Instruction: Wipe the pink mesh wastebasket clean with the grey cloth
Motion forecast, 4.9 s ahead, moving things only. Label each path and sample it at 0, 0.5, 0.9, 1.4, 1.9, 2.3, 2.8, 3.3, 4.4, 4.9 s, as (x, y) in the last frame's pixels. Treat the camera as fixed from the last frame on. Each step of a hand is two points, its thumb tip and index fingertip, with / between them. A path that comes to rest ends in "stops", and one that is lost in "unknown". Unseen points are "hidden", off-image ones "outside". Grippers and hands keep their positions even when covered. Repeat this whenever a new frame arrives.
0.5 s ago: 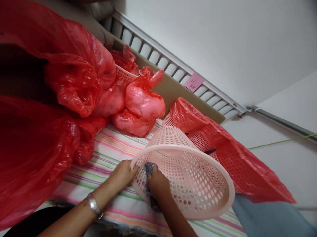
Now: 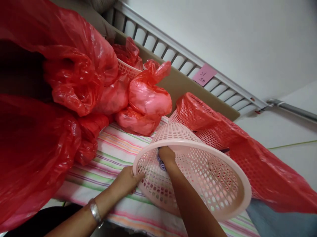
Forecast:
grey cloth: (161, 163) (152, 176) (153, 169) (162, 166) (152, 184) (162, 170) (162, 173) (162, 182) (154, 183) (166, 175)
left hand: (145, 172)/(143, 178) (147, 172)/(145, 183) (142, 167)/(140, 176) (146, 177)/(146, 185) (147, 176)/(145, 185) (146, 177)/(146, 186) (148, 177)/(147, 184) (144, 172)/(143, 180) (150, 177)/(149, 189) (150, 175)/(149, 184)
right hand: (162, 148)/(161, 148) (153, 176)/(154, 173) (156, 164)/(157, 162) (161, 150)/(161, 149) (155, 190)/(155, 187) (161, 153)/(161, 152) (161, 156)/(161, 155) (164, 187)/(164, 182) (158, 190)/(156, 185) (162, 156)/(162, 155)

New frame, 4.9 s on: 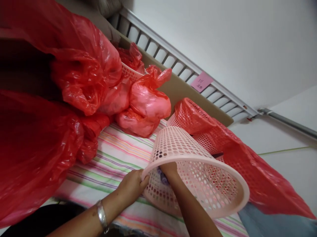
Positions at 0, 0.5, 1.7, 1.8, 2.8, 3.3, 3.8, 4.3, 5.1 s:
pink mesh wastebasket: (190, 173) (189, 173) (186, 169) (186, 169) (185, 168) (184, 173) (188, 173) stops
grey cloth: (163, 176) (163, 174) (162, 175) (162, 175) (158, 162) (152, 185) (161, 167) (157, 176) (159, 166)
left hand: (149, 175)/(147, 184) (151, 180)/(150, 192) (151, 185)/(148, 194) (151, 185)/(149, 193) (143, 172)/(141, 178) (147, 182)/(146, 186) (143, 175)/(145, 182) (149, 182)/(149, 188) (142, 173)/(142, 180)

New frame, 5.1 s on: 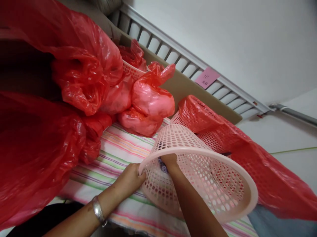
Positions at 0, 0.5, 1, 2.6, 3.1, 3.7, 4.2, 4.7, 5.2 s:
pink mesh wastebasket: (193, 174) (191, 176) (195, 177) hidden hidden (191, 195) (189, 198) (183, 190) (178, 184)
grey cloth: (163, 166) (156, 180) (166, 171) (155, 177) (156, 180) (158, 185) (157, 186) (160, 170) (148, 193)
left hand: (145, 174)/(146, 181) (149, 183)/(149, 187) (146, 177)/(148, 183) unknown
right hand: (162, 150)/(162, 146) (159, 183)/(159, 179) (163, 151)/(162, 150) (157, 190)/(159, 176) unknown

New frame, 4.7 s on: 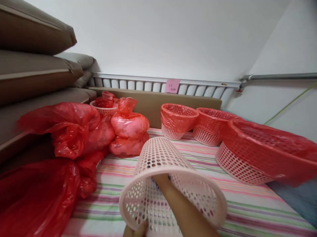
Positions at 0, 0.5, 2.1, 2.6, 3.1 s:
pink mesh wastebasket: (171, 193) (167, 188) (173, 201) (173, 194) (173, 188)
grey cloth: (158, 182) (147, 209) (161, 207) (158, 210) (155, 213)
right hand: (153, 165)/(150, 162) (156, 216)/(151, 208) (169, 218)/(164, 206) unknown

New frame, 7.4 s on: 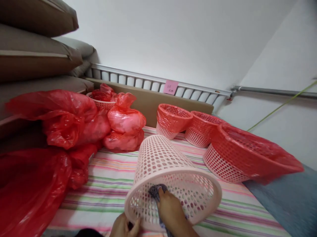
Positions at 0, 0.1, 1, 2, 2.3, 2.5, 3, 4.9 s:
grey cloth: (156, 192) (155, 189) (144, 211) (143, 189) (141, 208) (141, 185) hidden (149, 197)
right hand: (162, 200)/(159, 191) (159, 194)/(157, 187) (149, 223)/(147, 213) (146, 185)/(144, 180) (147, 220)/(144, 205) (145, 187)/(143, 181) unknown

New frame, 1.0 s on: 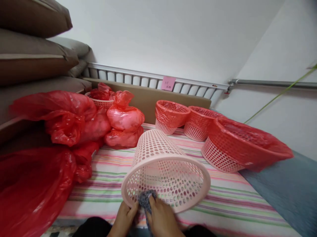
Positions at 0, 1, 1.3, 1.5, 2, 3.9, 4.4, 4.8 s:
pink mesh wastebasket: (162, 171) (164, 173) (164, 173) (165, 172) (168, 174) (161, 172) stops
grey cloth: (146, 200) (144, 181) (143, 199) (142, 177) hidden (150, 188) (146, 190) (143, 192)
right hand: (150, 210)/(148, 202) (146, 177)/(145, 173) (149, 208)/(145, 195) (145, 179)/(144, 174) unknown

